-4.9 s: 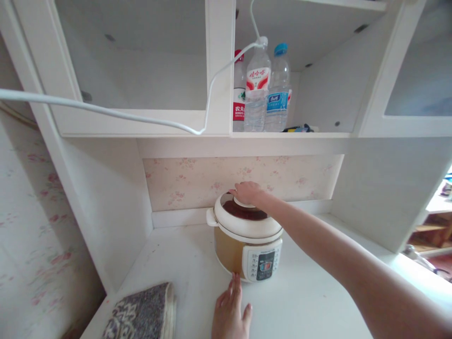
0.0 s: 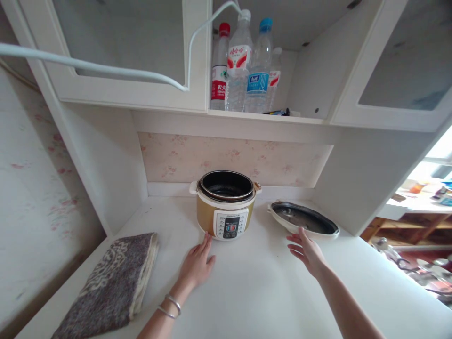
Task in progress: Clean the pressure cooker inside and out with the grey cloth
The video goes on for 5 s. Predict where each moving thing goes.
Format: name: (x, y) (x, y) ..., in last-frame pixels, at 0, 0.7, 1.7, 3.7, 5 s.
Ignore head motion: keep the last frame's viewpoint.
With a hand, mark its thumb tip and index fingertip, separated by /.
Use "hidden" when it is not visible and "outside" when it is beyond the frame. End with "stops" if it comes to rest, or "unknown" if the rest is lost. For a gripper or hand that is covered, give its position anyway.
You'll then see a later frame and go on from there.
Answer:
gold inner pot with black lining: (226, 186) (227, 185) (229, 182) hidden (156, 205)
grey patterned cloth: (114, 281) (114, 281) (114, 281) (114, 281) (146, 293)
left hand: (212, 256)/(211, 238) (206, 184)/(206, 199) (211, 171)/(206, 172) unknown
right hand: (297, 229)/(293, 235) (283, 242)/(281, 247) (284, 240)/(281, 246) (280, 245)/(278, 247) (270, 250)/(268, 250)

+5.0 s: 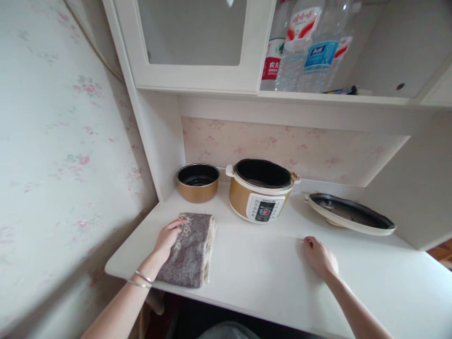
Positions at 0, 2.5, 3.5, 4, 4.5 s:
gold inner pot with black lining: (198, 182) (205, 203) stops
grey patterned cloth: (188, 249) (270, 258) (213, 210) (192, 193) (209, 201)
left hand: (181, 230)/(184, 222) (180, 200)/(182, 195) stops
right hand: (303, 240)/(300, 241) (288, 266)/(279, 253) unknown

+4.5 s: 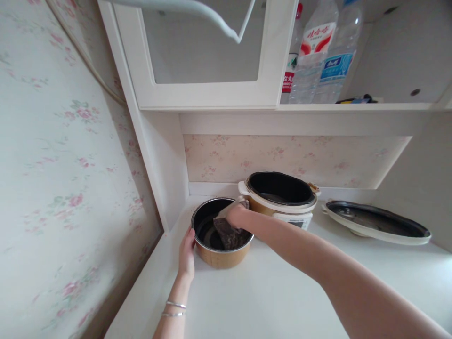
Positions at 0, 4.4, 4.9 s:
grey patterned cloth: (229, 229) (233, 243) (223, 237)

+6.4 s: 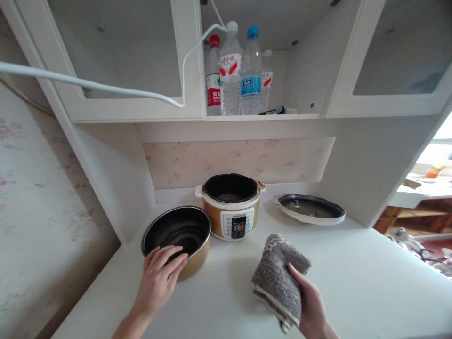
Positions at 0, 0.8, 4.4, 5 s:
gold inner pot with black lining: (177, 240) (188, 222) stops
grey patterned cloth: (280, 278) (255, 267) (246, 180) (241, 183)
left hand: (182, 264)/(187, 256) (243, 289)/(245, 249) (254, 181)/(254, 183) unknown
right hand: (285, 267)/(277, 267) (272, 251)/(253, 247) (286, 246)/(280, 244) (284, 248)/(279, 247)

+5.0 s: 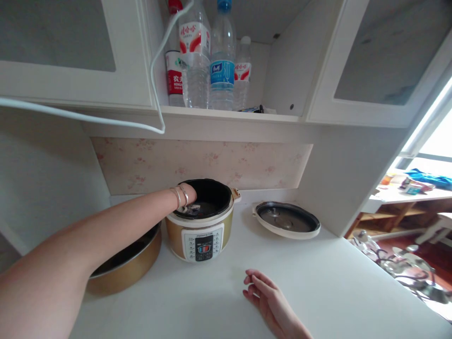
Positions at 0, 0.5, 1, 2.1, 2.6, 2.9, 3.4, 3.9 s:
grey patterned cloth: (212, 191) (209, 194) (200, 209) (210, 206) (223, 195) (192, 197) (206, 191) (217, 258)
right hand: (254, 276)/(248, 274) (255, 272)/(250, 269) (256, 273)/(251, 269) (256, 274)/(252, 273) (256, 272)/(252, 271) (257, 273)/(253, 271) (260, 281)/(256, 276) (251, 292)/(247, 290)

